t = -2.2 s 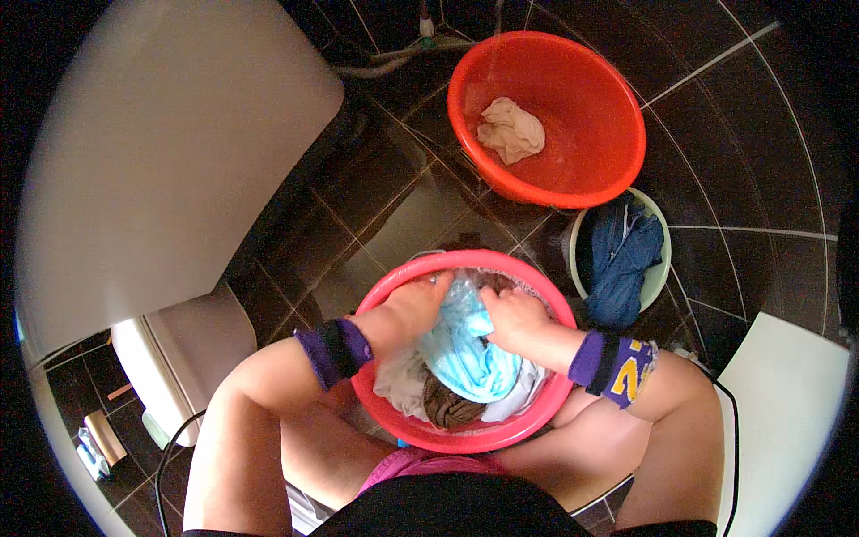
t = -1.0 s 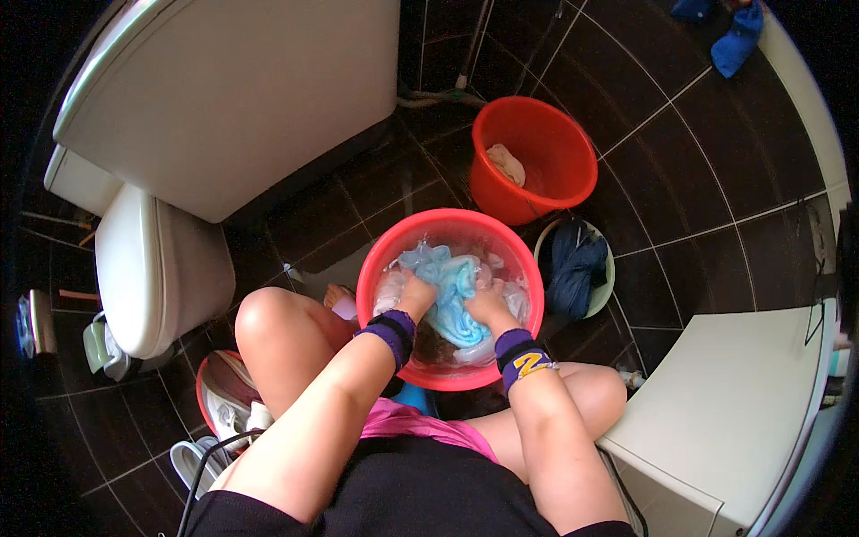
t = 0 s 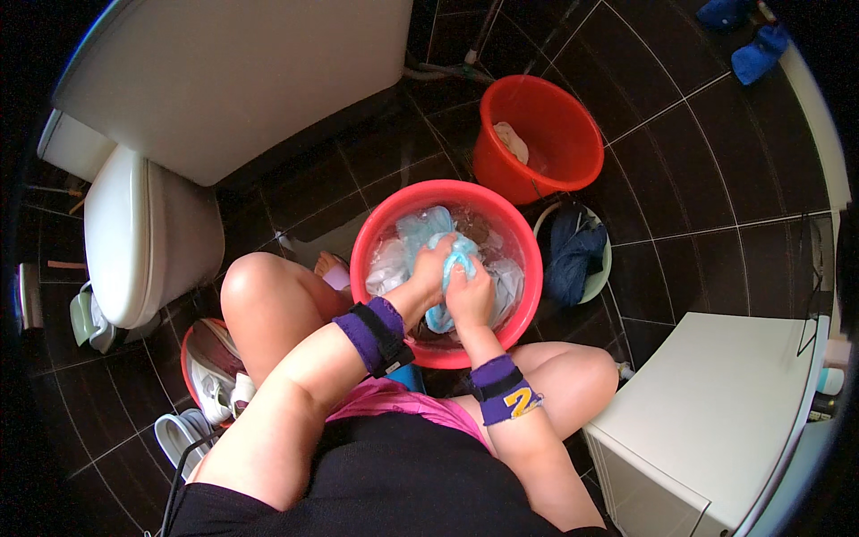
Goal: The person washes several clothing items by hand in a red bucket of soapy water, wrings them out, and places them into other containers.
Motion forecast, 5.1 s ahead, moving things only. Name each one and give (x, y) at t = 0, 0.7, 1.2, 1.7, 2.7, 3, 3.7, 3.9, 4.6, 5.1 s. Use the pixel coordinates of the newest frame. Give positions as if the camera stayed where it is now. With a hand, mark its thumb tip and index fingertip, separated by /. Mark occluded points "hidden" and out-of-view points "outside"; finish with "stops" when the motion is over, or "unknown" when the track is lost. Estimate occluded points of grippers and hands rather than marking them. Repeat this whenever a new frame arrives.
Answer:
light blue cloth: (454, 264) (448, 271) (440, 274) (445, 258) (437, 268) (452, 280) (447, 268) (469, 274) (450, 273) (424, 288)
left hand: (452, 235)/(461, 240) (433, 271)/(421, 241) (438, 245)/(428, 242) (434, 228)/(449, 244) (422, 249)/(435, 250) (419, 286)/(432, 290) (443, 314)/(434, 292) (466, 327)/(455, 309) (439, 311)/(428, 287) (431, 251)/(431, 253)
right hand: (454, 265)/(461, 257) (457, 274)/(470, 257) (446, 262)/(456, 250) (423, 274)/(436, 274) (480, 262)/(457, 269) (473, 250)/(464, 241) (457, 282)/(469, 257) (477, 299)/(492, 270) (461, 293)/(469, 264) (402, 304)/(417, 298)

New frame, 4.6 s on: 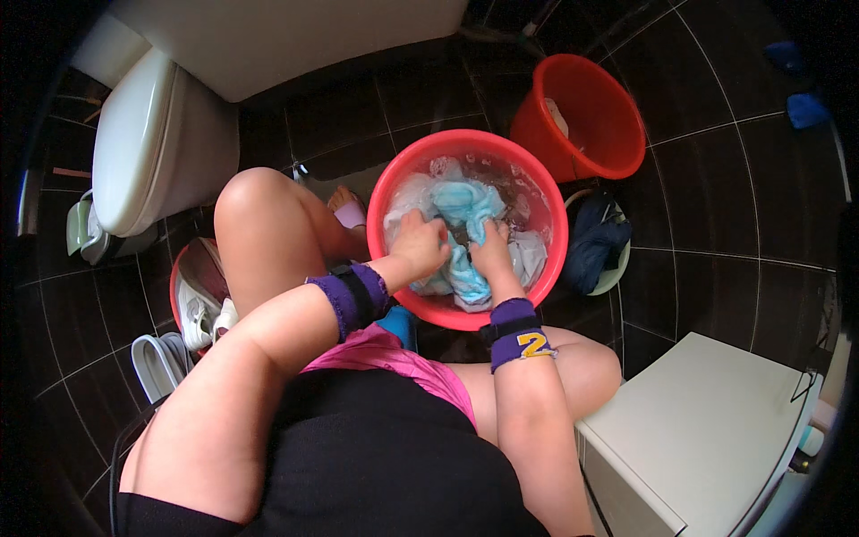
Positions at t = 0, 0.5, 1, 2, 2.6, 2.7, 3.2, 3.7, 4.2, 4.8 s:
light blue cloth: (466, 222) (442, 227) (457, 243) (448, 240) (474, 233) (491, 233) (493, 233) (478, 221) (460, 217) (479, 231)
left hand: (450, 254)/(442, 230) (453, 195)/(450, 199) (445, 191)/(451, 206) (421, 262)/(425, 217) (465, 255)/(482, 218) (462, 255)/(478, 222) (492, 240)/(504, 208) (500, 166)/(509, 188) (465, 163)/(460, 176) (470, 164)/(502, 184)
right hand: (472, 244)/(483, 218) (425, 233)/(438, 231) (486, 220)/(485, 222) (473, 254)/(467, 228) (524, 255)/(586, 172) (557, 270)/(613, 195) (547, 246)/(516, 234) (516, 235)/(468, 210) (443, 240)/(437, 225) (499, 251)/(466, 235)

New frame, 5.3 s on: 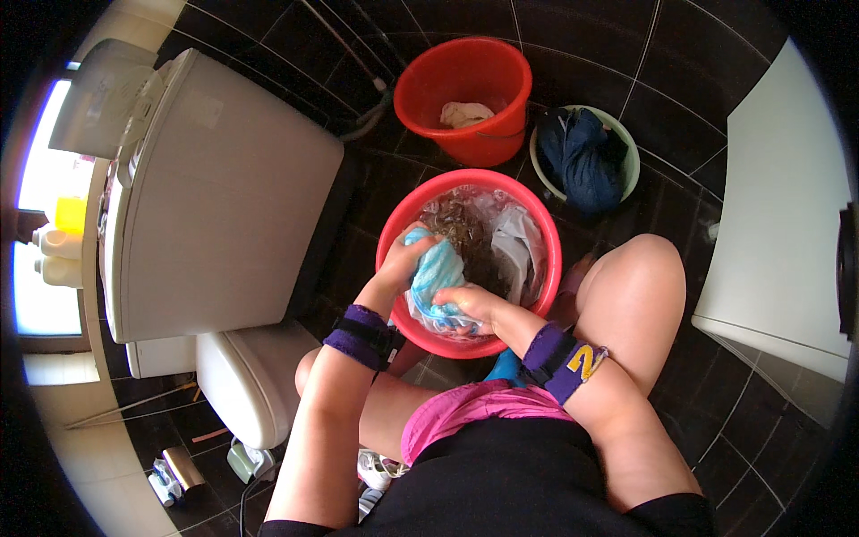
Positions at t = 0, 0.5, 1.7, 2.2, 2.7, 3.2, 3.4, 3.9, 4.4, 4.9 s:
light blue cloth: (438, 278) (440, 280) (428, 275) (431, 279) (412, 287) (419, 270) (424, 273) (453, 280) (429, 136) hidden
white garment: (436, 325) (436, 325) (436, 325) (436, 325) (436, 325) (436, 325) (436, 325) (436, 325) (405, 280) (415, 295)
left hand: (437, 235)/(434, 234) (443, 249)/(423, 238) (436, 252)/(429, 244) (434, 256)/(427, 245) (363, 244)/(388, 236) (423, 230)/(415, 226) (432, 239)/(423, 238) (451, 251)/(445, 249) (428, 281)/(414, 268) (479, 302)/(476, 291)
right hand: (434, 295)/(431, 308) (435, 301)/(431, 297) (408, 299)/(412, 303) (414, 293)/(418, 285) (438, 266)/(398, 296) (415, 280)/(415, 295) (413, 282)/(413, 297) (437, 289)/(440, 307) (451, 122)/(429, 148) (473, 271)/(460, 259)

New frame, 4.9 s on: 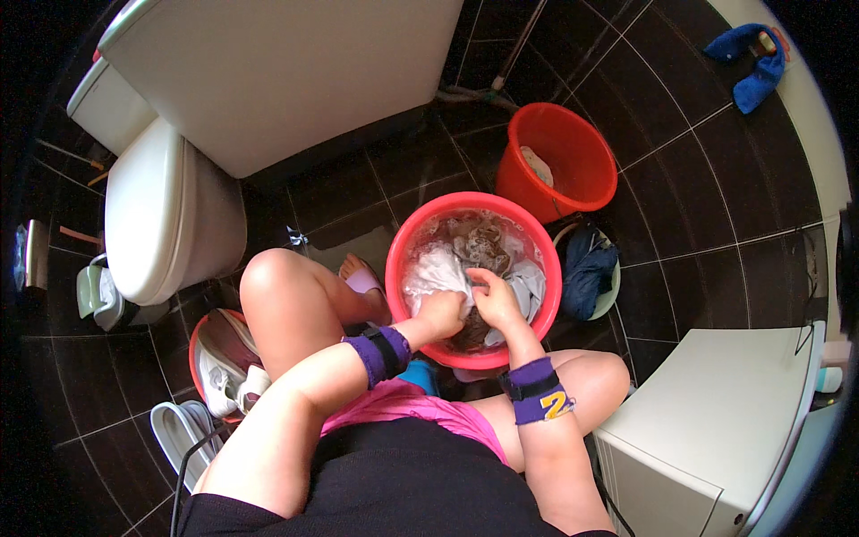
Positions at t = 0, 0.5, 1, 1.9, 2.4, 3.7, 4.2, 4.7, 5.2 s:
pink garment: hidden hidden (455, 330) (470, 320) (468, 257) (468, 274) (465, 276) (455, 280) (464, 291)
white garment: (438, 275) (473, 285) (477, 278) (495, 257) stops
left hand: (461, 316)/(461, 305) (502, 288)/(514, 268) (435, 298)/(438, 289) (514, 294)/(502, 309) (474, 196)/(471, 195) (458, 282)/(452, 275) (457, 274)/(429, 253) (455, 250)/(465, 253) (460, 259)/(470, 267)
right hand: (477, 290)/(473, 272) (499, 317)/(510, 298) (503, 294)/(505, 274) (457, 341)/(463, 304) (498, 284)/(500, 255) (486, 304)/(492, 276) (477, 287)/(482, 259) (439, 289)/(450, 280) (489, 266)/(486, 282)

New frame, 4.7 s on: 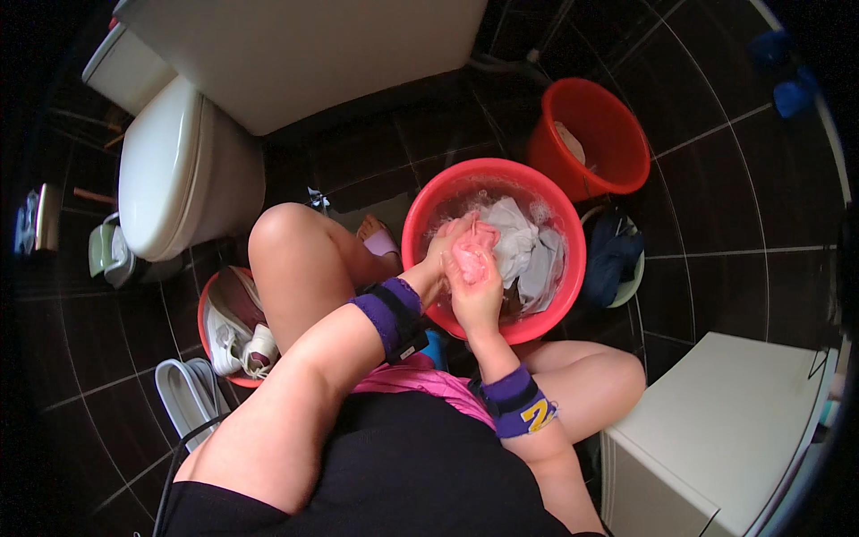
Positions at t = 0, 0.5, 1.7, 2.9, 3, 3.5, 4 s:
pink garment: (470, 250) (479, 263) (503, 261) (533, 181) (535, 174) (498, 224) (492, 226)
left hand: (473, 219)/(483, 222) (476, 228)/(487, 238) (493, 204)/(472, 190) (501, 145)/(507, 150) (492, 177)/(507, 167) (493, 235)/(498, 227) (494, 229)/(497, 240)
right hand: (450, 258)/(463, 250) (507, 238)/(503, 255) (565, 258)/(562, 256) (575, 190)/(584, 151) (582, 187)/(593, 145) (511, 254)/(519, 235) (510, 243)/(515, 233)

